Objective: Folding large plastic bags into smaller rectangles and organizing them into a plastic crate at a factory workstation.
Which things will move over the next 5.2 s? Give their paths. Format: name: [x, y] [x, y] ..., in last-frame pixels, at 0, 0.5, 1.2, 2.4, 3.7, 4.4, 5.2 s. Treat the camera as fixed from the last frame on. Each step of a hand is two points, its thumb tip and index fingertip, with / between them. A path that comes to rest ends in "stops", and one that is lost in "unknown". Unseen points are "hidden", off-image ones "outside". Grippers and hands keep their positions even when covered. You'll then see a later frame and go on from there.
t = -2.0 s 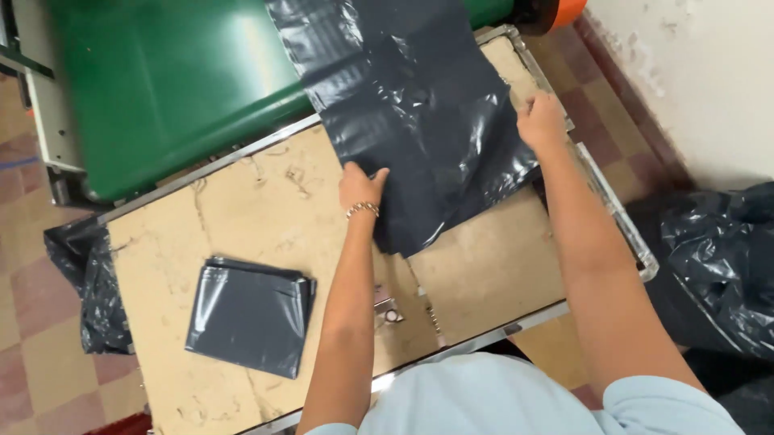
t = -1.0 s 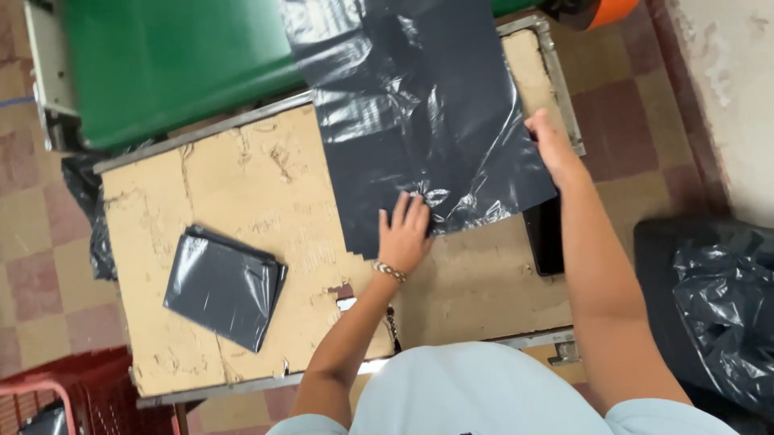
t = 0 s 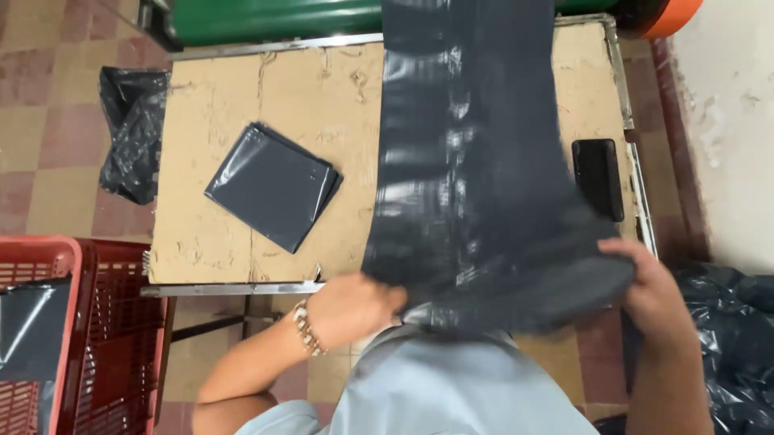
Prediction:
black plastic bag bundle: [472, 175] [465, 138] [471, 100] [477, 159] [477, 169] [502, 175] [245, 179]
left hand: [393, 306]/[381, 303] [334, 58]/[361, 74] [409, 93]/[383, 75] [448, 120]/[447, 94] [462, 226]/[446, 224] [472, 153]/[457, 143] [236, 155]/[225, 151]
right hand: [613, 285]/[600, 242] [578, 115]/[575, 105] [517, 63]/[547, 51] [521, 133]/[524, 109] [465, 252]/[446, 230] [525, 225]/[522, 233] [305, 198]/[323, 196]

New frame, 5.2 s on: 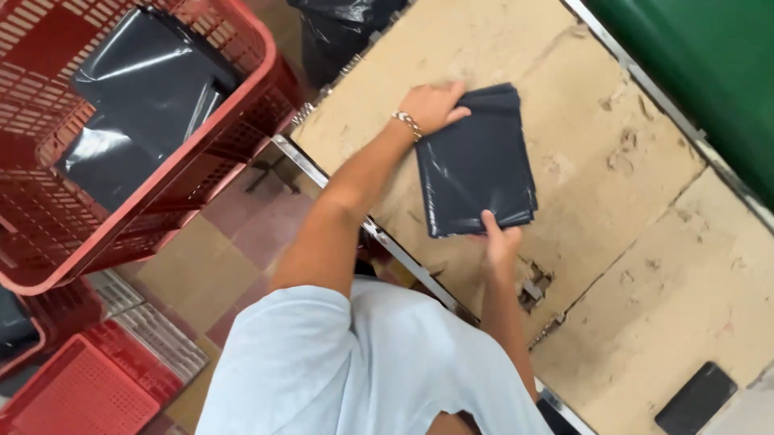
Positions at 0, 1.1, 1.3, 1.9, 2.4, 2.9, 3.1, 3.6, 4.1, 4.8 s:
black plastic bag bundle: [476, 162] [86, 84] outside [101, 168] [89, 168] stops
black plastic bag bundle: hidden hidden hidden hidden hidden outside outside outside [608, 56] [513, 119]
black plastic bag bundle: hidden hidden hidden hidden hidden outside outside outside [745, 246] [662, 258]
left hand: [469, 111]/[459, 92] outside/[36, 8] unknown
right hand: [484, 207]/[492, 213] [184, 120]/[186, 77] [74, 139]/[73, 111] [127, 181]/[155, 177] [440, 127]/[435, 119] [699, 207]/[679, 195] [722, 205]/[694, 192] [698, 212]/[681, 218] [580, 315]/[575, 307] [408, 193]/[440, 151]

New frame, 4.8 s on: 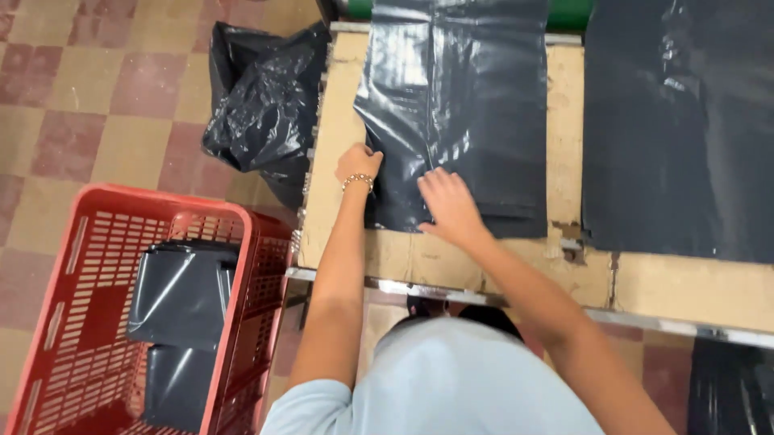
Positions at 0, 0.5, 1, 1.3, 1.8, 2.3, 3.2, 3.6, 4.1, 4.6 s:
black plastic bag bundle: [453, 115] [448, 111] [454, 103] [457, 113] [471, 117] [472, 108] [476, 129] [472, 142] [463, 139] [466, 137]
left hand: [382, 154]/[370, 155] [358, 137]/[349, 130] [394, 112]/[384, 90] [400, 110]/[382, 90] [419, 115]/[397, 102] [427, 113]/[415, 78] [389, 136]/[382, 140] [375, 166]/[361, 161] [389, 173]/[372, 167] [363, 191]/[372, 178]
right hand: [423, 226]/[423, 177] [463, 130]/[465, 134] [474, 99]/[479, 107] [495, 79]/[493, 84] [481, 92]/[488, 102] [499, 78]/[516, 91] [517, 177]/[532, 183] [528, 194]/[535, 191] [519, 182]/[543, 180] [535, 205]/[559, 174]

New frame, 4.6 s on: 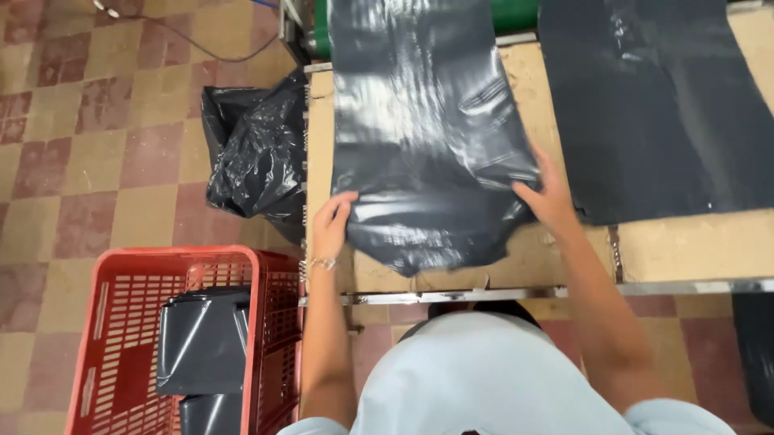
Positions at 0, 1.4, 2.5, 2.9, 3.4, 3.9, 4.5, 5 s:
black plastic bag bundle: [426, 133] [417, 121] [428, 179] [432, 162] [432, 176] [470, 200] [442, 205] [437, 200]
left hand: [347, 205]/[354, 192] [440, 129]/[427, 103] [345, 204]/[330, 181] [334, 187]/[339, 179] [379, 237]/[383, 234] [416, 158]/[431, 197] [402, 188]/[387, 185] [696, 205]/[678, 153]
right hand: [513, 186]/[529, 153] [464, 81]/[483, 64] [512, 180]/[500, 163] [515, 142]/[508, 128] [483, 228]/[466, 205] [485, 262]/[485, 266] [542, 240]/[535, 232] [728, 120]/outside

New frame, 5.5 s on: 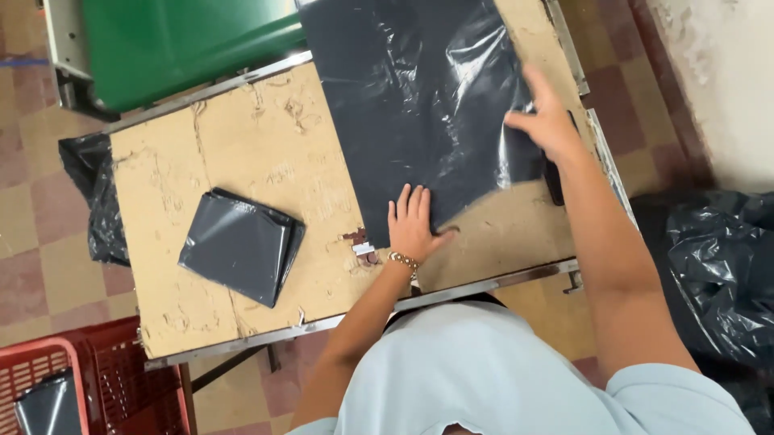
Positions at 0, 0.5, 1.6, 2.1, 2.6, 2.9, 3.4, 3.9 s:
black plastic bag bundle: [423, 109] [426, 195] [421, 144] [418, 136] [428, 199] [428, 194] [443, 200] [487, 203]
left hand: [450, 234]/[425, 191] [358, 363]/[361, 365] [323, 120]/[313, 117] [362, 106]/[395, 118] [343, 167]/[348, 167] [339, 188]/[322, 174] [421, 282]/[413, 274] [437, 169]/[428, 181]
right hand: [505, 122]/[521, 71] [578, 297]/[556, 284] [455, 69]/[478, 56] [447, 49]/[462, 21] [502, 206]/[502, 213] [524, 220]/[506, 213] [429, 278]/[412, 247] [511, 243]/[503, 242]

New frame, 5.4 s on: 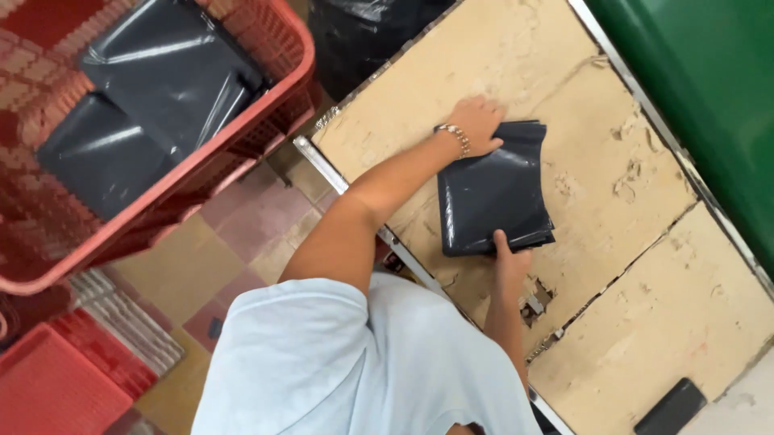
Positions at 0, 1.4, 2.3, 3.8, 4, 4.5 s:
black plastic bag bundle: [493, 190] [94, 137] stops
black plastic bag bundle: hidden outside outside [533, 255] [525, 246] [537, 233]
black plastic bag bundle: hidden outside outside [594, 312] stops
left hand: [502, 140]/[500, 112] [394, 29]/[390, 25] [580, 97]/[552, 94] [334, 191]/[314, 187] [327, 187]/[313, 181] [324, 176]/[316, 181]
right hand: [495, 224]/[522, 229] [479, 132]/[485, 126] [652, 292]/[643, 290] [457, 325]/[460, 331] [445, 321]/[448, 326] [431, 326]/[435, 335]

